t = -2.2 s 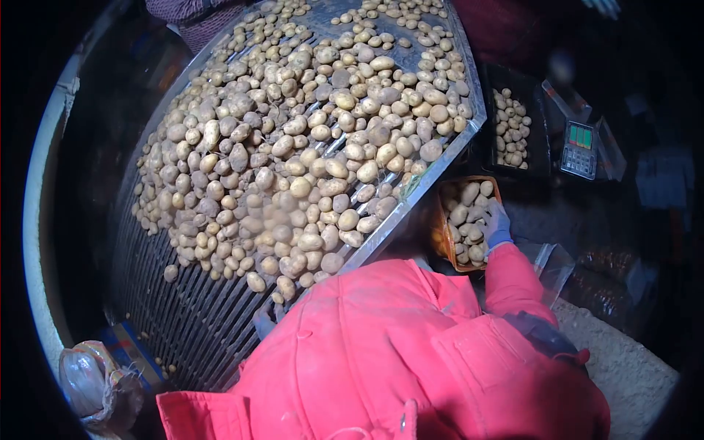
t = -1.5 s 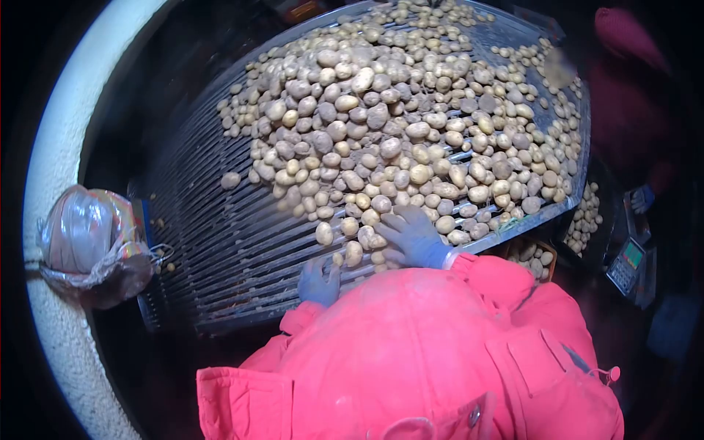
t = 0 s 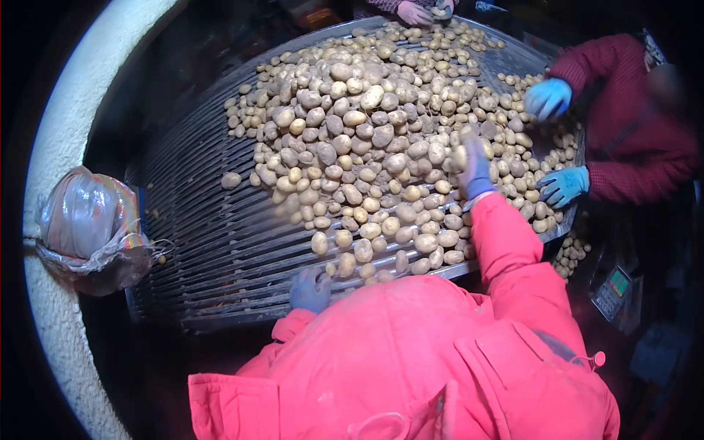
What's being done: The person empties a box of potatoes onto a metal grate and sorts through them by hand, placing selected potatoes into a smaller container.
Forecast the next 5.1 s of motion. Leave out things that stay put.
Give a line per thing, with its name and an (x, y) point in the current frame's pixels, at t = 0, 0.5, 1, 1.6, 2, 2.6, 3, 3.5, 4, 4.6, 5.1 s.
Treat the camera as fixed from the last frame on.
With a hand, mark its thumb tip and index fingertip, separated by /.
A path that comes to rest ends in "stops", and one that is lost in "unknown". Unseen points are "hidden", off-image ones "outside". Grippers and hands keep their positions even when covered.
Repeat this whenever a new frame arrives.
handful of potatoes: (459, 157) (414, 153) (398, 150) (394, 151) (412, 206) (382, 185) (470, 208) (510, 252) (523, 272) (490, 288) (462, 322)
left hand: (328, 278)/(321, 272) (328, 279)/(319, 271) (327, 278)/(319, 271) (327, 279)/(319, 271) (327, 279)/(319, 271) (325, 277)/(317, 270) (387, 223)/(382, 211) (396, 214)/(400, 205) (397, 221)/(396, 203) (434, 247)/(444, 236) (457, 288)/(472, 303)
right hand: (456, 152)/(466, 134) (407, 153)/(412, 142) (396, 159)/(397, 145) (395, 163)/(397, 148) (416, 217)/(412, 196) (385, 197)/(386, 185) (477, 198)/(458, 201) (526, 243)/(500, 234) (539, 267)/(522, 252) (494, 288)/(484, 271) (448, 335)/(463, 307)

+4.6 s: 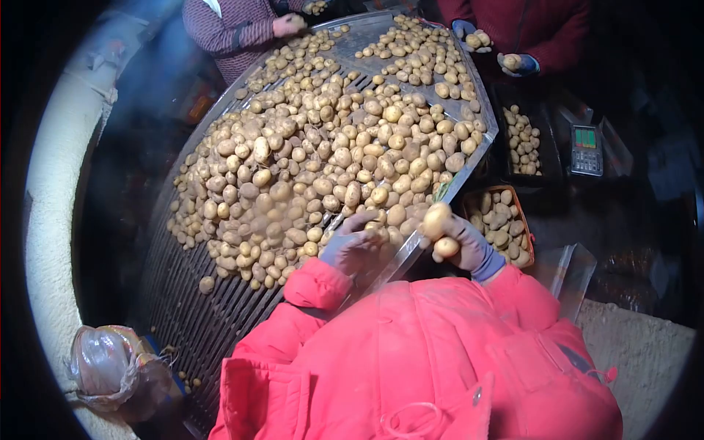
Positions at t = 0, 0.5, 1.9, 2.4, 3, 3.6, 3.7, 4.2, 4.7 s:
handful of potatoes: (439, 229) (435, 274) (570, 286) (498, 255) hidden hidden hidden hidden hidden
left hand: (366, 230)/(373, 216) (413, 249)/(438, 253) (483, 228)/(485, 232) (396, 251)/(398, 242) (340, 249)/(339, 237) (342, 232)/(347, 221) (342, 232)/(348, 222) (354, 228)/(358, 221) (361, 226)/(363, 220)
right hand: (440, 226)/(424, 219) (428, 293)/(427, 262) (579, 283)/(571, 278) (502, 261)/(502, 246) (519, 226)/(512, 220) (498, 250)/(502, 244) (500, 251)/(503, 245) (492, 269)/(499, 264) (483, 252)/(498, 249)

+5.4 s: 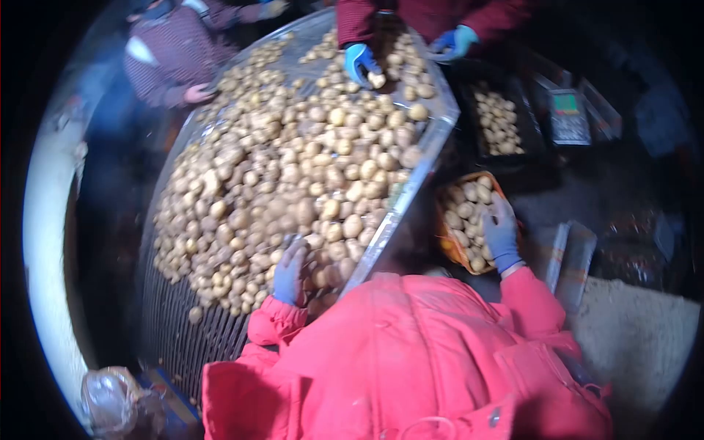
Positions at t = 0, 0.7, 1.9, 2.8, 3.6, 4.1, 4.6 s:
left hand: (298, 251)/(302, 242) (310, 326)/(272, 311) (245, 184)/(204, 187) (320, 145)/(309, 125) (246, 153)/(228, 148) (285, 167)/(274, 151) (310, 197)/(304, 186)
right hand: (484, 211)/(492, 197) (361, 180)/(364, 172) (371, 160)/(371, 140) (373, 157)/(371, 139) (376, 157)/(373, 138) (376, 158)/(371, 137) (372, 160)/(363, 136)

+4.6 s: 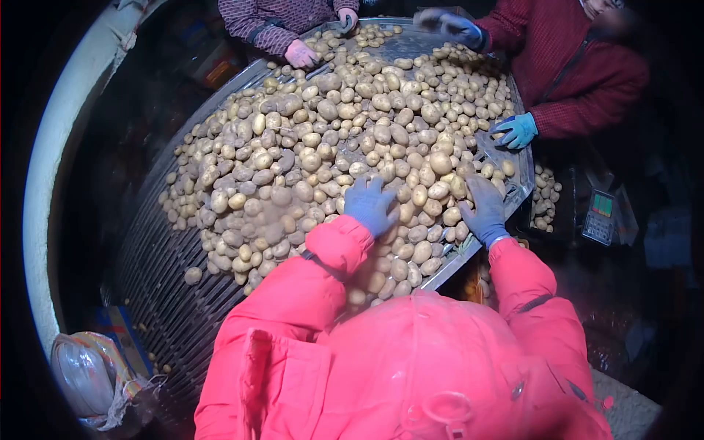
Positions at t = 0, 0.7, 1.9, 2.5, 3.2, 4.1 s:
handful of small potatoes: hidden (449, 214) (472, 225) (495, 292) (475, 287) (554, 329)
handful of pale potatoes: hidden (380, 240) (326, 254) (355, 226) (385, 198) (437, 281)
left hand: (398, 212)/(394, 198) (387, 246)/(390, 231) (327, 245)/(320, 228) (399, 193)/(401, 181) (386, 207)/(390, 192) (444, 254)/(453, 257)
right hand: (464, 202)/(467, 178) (439, 219)/(448, 193) (485, 215)/(462, 206) (509, 278)/(491, 272) (486, 276)/(467, 269) (566, 327)/(560, 324)

